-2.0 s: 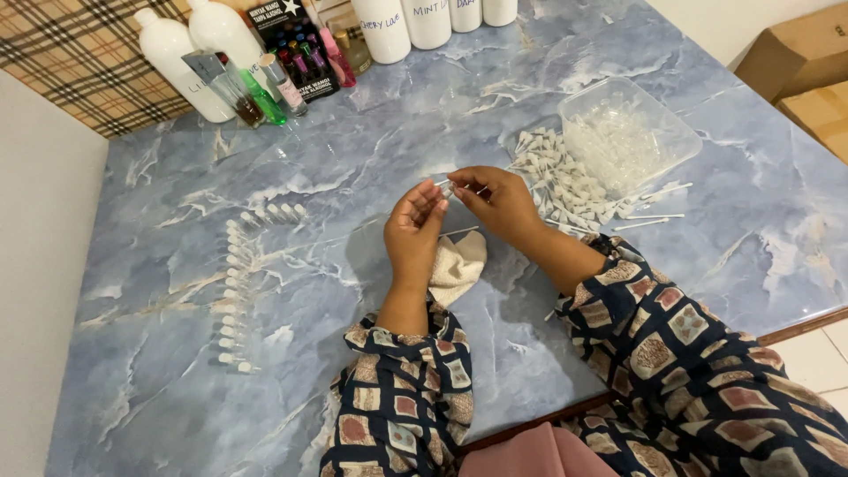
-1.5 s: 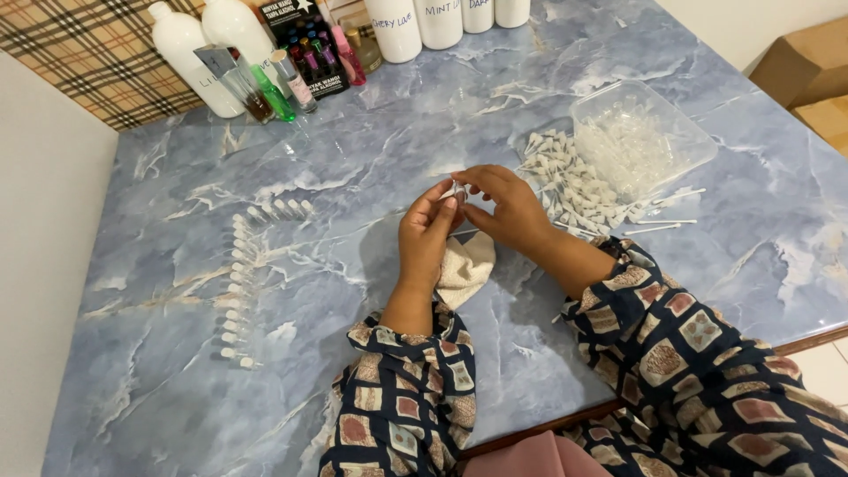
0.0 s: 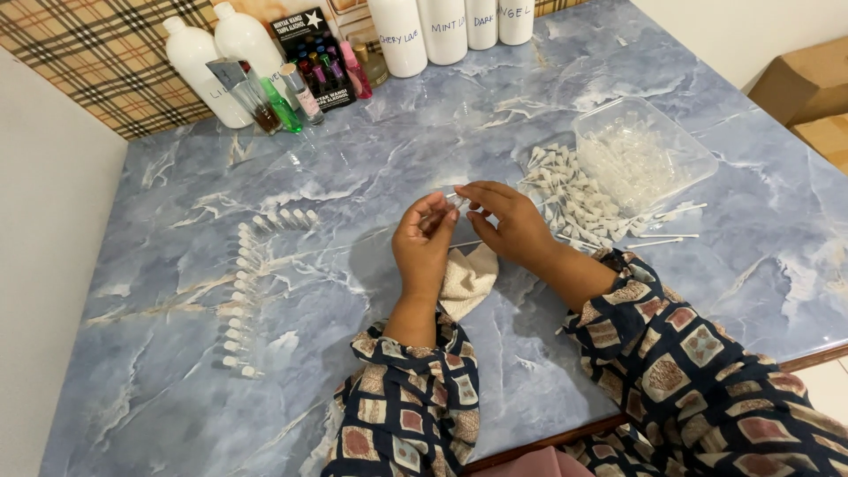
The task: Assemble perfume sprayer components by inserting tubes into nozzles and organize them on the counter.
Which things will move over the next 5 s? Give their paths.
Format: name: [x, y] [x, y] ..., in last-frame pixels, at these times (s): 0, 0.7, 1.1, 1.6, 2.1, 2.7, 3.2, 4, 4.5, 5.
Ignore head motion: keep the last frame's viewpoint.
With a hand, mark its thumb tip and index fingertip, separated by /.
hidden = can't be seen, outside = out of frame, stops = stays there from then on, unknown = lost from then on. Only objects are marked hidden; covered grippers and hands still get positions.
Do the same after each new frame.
left hand: [456, 213]/[437, 193] [457, 211]/[450, 197] [455, 212]/[455, 198] [457, 212]/[454, 197] [463, 215]/[461, 199] [457, 215]/[462, 200] [460, 215]/[461, 196] [469, 224]/[457, 197] [464, 218]/[457, 196] [457, 217]/[438, 195]

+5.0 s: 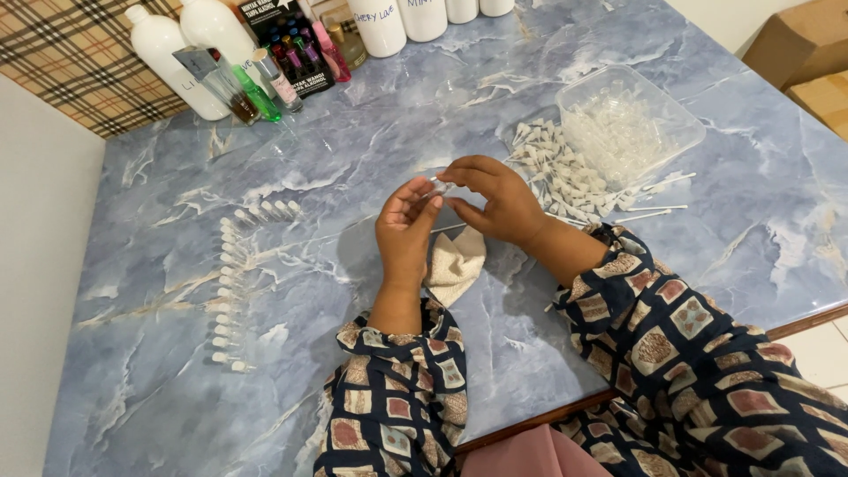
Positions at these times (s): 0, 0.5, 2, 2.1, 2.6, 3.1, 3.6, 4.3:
cream wiping cloth: [456, 262] [456, 262] [456, 262] [454, 265] [450, 212] [456, 209] stops
left hand: [442, 199]/[421, 177] [442, 198]/[428, 171] [419, 191]/[416, 179] [422, 191]/[418, 179] [426, 193]/[422, 179] [442, 194]/[438, 180] stops
right hand: [448, 196]/[438, 176] [443, 199]/[439, 185] [489, 254]/[466, 236] [485, 256]/[471, 248] [460, 183]/[450, 173] [451, 191]/[453, 159] [452, 189]/[456, 169] [454, 183]/[470, 172]

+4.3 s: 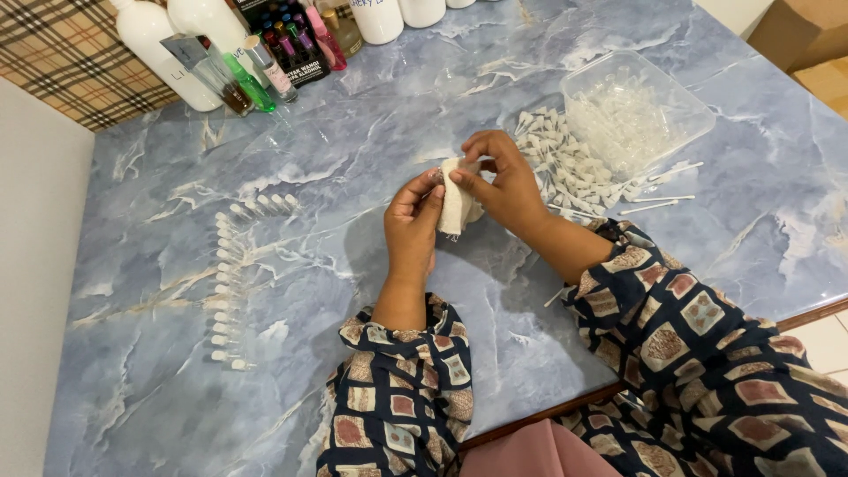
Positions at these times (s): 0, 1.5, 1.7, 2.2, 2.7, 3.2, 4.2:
cream wiping cloth: [457, 199] [460, 177] [464, 175] [461, 182] [462, 191] [455, 198] [458, 211]
right hand: [453, 172]/[469, 160] [469, 153]/[455, 137] [468, 156]/[455, 138] [459, 166]/[455, 144] [471, 170]/[463, 145] [458, 189]/[461, 179] [441, 190]/[436, 165]

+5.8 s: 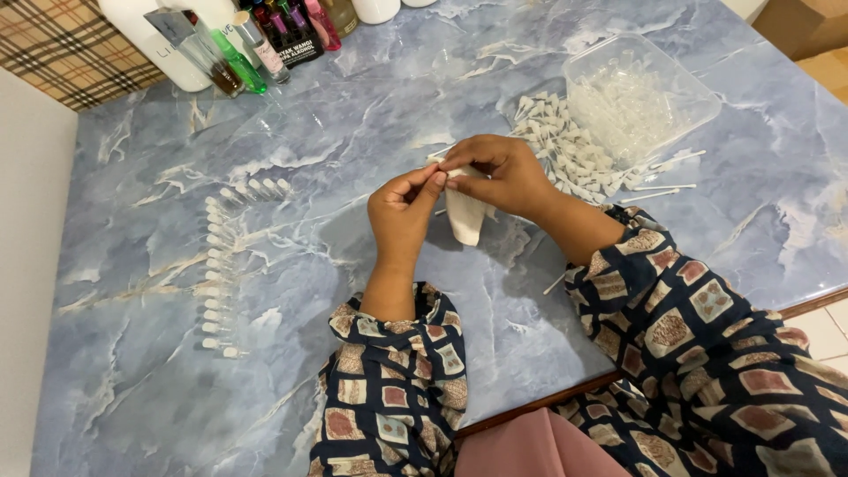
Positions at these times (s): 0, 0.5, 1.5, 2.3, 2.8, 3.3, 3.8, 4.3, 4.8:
small clear vial: [439, 170] [433, 168] [430, 164] [401, 165] [407, 178] [417, 178] stops
cream wiping cloth: [465, 207] [463, 206] [459, 209] [456, 241] [449, 238] stops
thin white plastic tube: [441, 212] [441, 212] hidden hidden [445, 186] [445, 193] [452, 193] [443, 184] [440, 177]
left hand: [444, 173]/[436, 162] [434, 172]/[428, 161] [431, 170]/[422, 154] [408, 167]/[398, 150] [419, 176]/[406, 156] [427, 181]/[421, 162] [429, 182]/[424, 165] [424, 188]/[427, 171] [424, 190]/[425, 168]
right hand: [445, 184]/[443, 168] [443, 181]/[439, 165] [441, 180]/[440, 161] [438, 221]/[428, 210] [450, 190]/[444, 180] [457, 190]/[462, 183] [467, 192]/[473, 186] [474, 179]/[481, 188] [454, 179]/[452, 168]

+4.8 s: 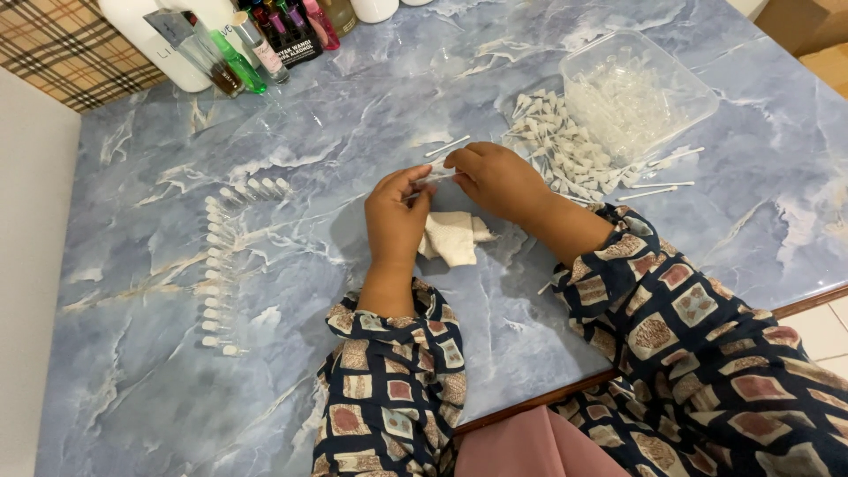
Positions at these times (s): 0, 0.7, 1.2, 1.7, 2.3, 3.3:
right hand: [457, 177]/[455, 166] [452, 177]/[439, 152] [456, 186]/[439, 152] [455, 188]/[432, 147] [453, 183]/[439, 136] [459, 173]/[443, 130]

